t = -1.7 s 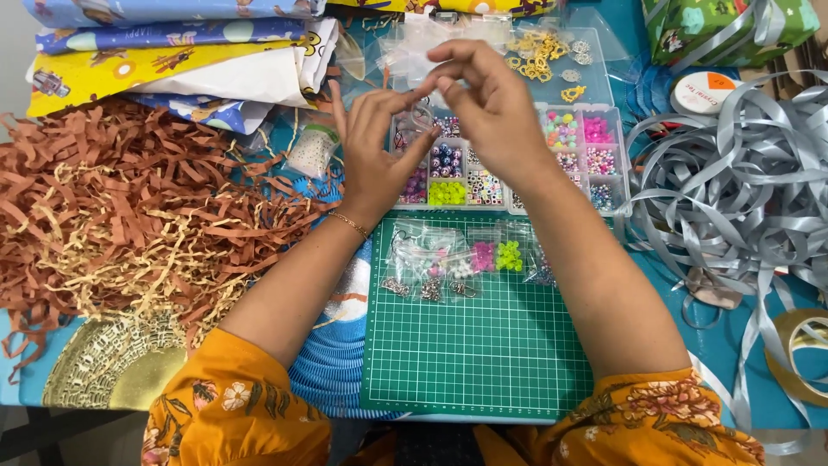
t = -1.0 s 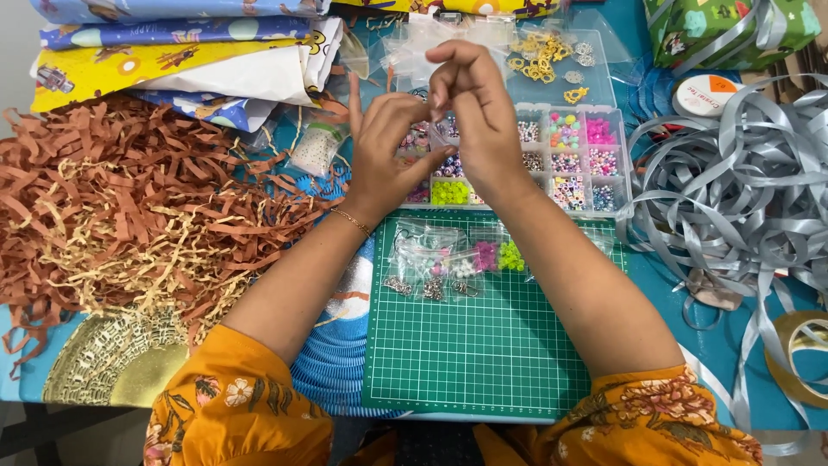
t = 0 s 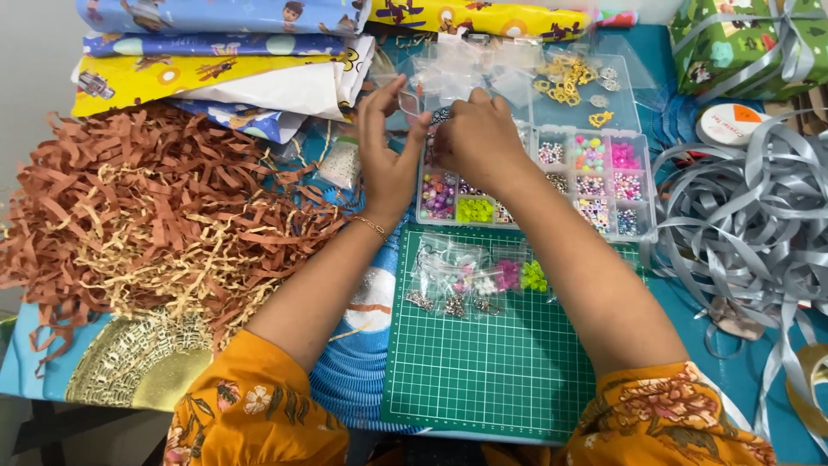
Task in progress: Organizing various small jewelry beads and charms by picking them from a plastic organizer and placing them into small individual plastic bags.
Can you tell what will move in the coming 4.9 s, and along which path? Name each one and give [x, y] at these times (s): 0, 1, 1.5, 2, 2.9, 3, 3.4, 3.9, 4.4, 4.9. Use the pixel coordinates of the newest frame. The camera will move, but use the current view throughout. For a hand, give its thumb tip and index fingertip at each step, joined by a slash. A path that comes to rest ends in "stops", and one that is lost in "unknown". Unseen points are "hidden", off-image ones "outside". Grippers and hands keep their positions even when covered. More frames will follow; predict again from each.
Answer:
small clear plastic zip bag: [409, 104] [409, 105] [409, 106] [409, 105] [435, 127] [436, 132] [437, 130] [438, 124] [429, 123] [413, 107]
left hand: [424, 114]/[403, 79] [422, 115]/[402, 83] [422, 116]/[402, 84] [422, 117]/[403, 85] [458, 138]/[439, 107] [459, 139]/[442, 111] [465, 143]/[443, 105] [469, 146]/[423, 83] [443, 127]/[430, 100] [430, 118]/[406, 89]
right hand: [431, 158]/[440, 155] [435, 131]/[434, 135] [451, 136]/[449, 132] [437, 144]/[447, 157] [435, 105]/[458, 103] [431, 114]/[449, 105] [444, 100]/[453, 94] [455, 107]/[456, 110] [433, 117]/[436, 130] [430, 156]/[437, 153]

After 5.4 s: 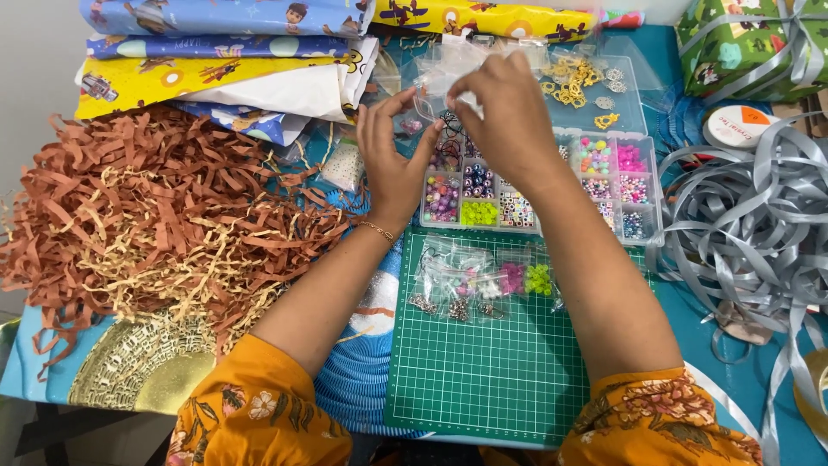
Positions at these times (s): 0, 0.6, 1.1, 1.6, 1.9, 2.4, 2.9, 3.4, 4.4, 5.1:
small clear plastic zip bag: [422, 111] [411, 108] [415, 111] [416, 111] [415, 110] [415, 109] [416, 110] [416, 111] [405, 111] [414, 116]
left hand: [440, 123]/[415, 94] [424, 116]/[398, 88] [430, 119]/[405, 88] [429, 118]/[405, 88] [428, 119]/[405, 88] [429, 119]/[405, 89] [430, 118]/[407, 92] [431, 119]/[407, 91] [422, 118]/[395, 92] [436, 122]/[411, 90]
right hand: [448, 106]/[451, 96] [439, 160]/[438, 163] [451, 138]/[454, 131] [448, 141]/[452, 141] [451, 134]/[448, 122] [452, 136]/[449, 122] [447, 141]/[446, 120] [445, 141]/[453, 138] [449, 127]/[444, 117] [438, 125]/[440, 113]

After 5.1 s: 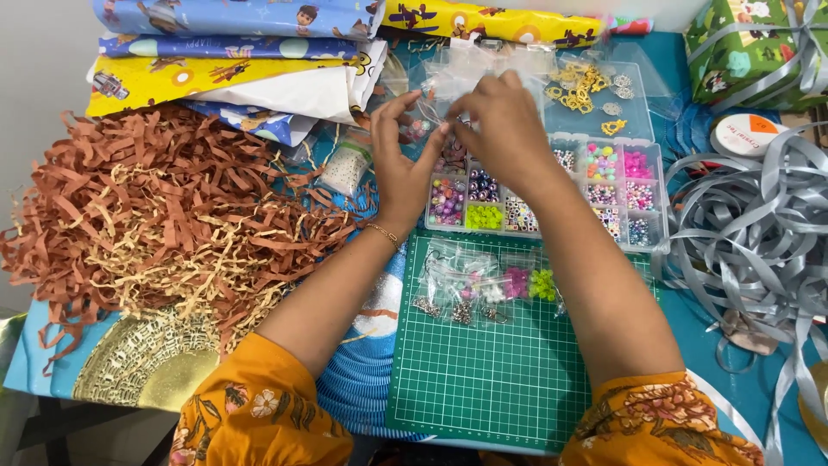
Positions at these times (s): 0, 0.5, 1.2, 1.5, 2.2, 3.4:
small clear plastic zip bag: [422, 119] [422, 122] [440, 125] [443, 125] [449, 130] hidden
left hand: [443, 125]/[419, 94] [438, 127]/[421, 95] [458, 136]/[443, 114] [460, 141]/[433, 95] [445, 128]/[439, 128] [450, 134]/[454, 114]
right hand: [446, 128]/[447, 116] [436, 122]/[434, 116] [451, 118]/[447, 112] [457, 121]/[452, 117] [459, 128]/[460, 102] [528, 122]/[533, 118]

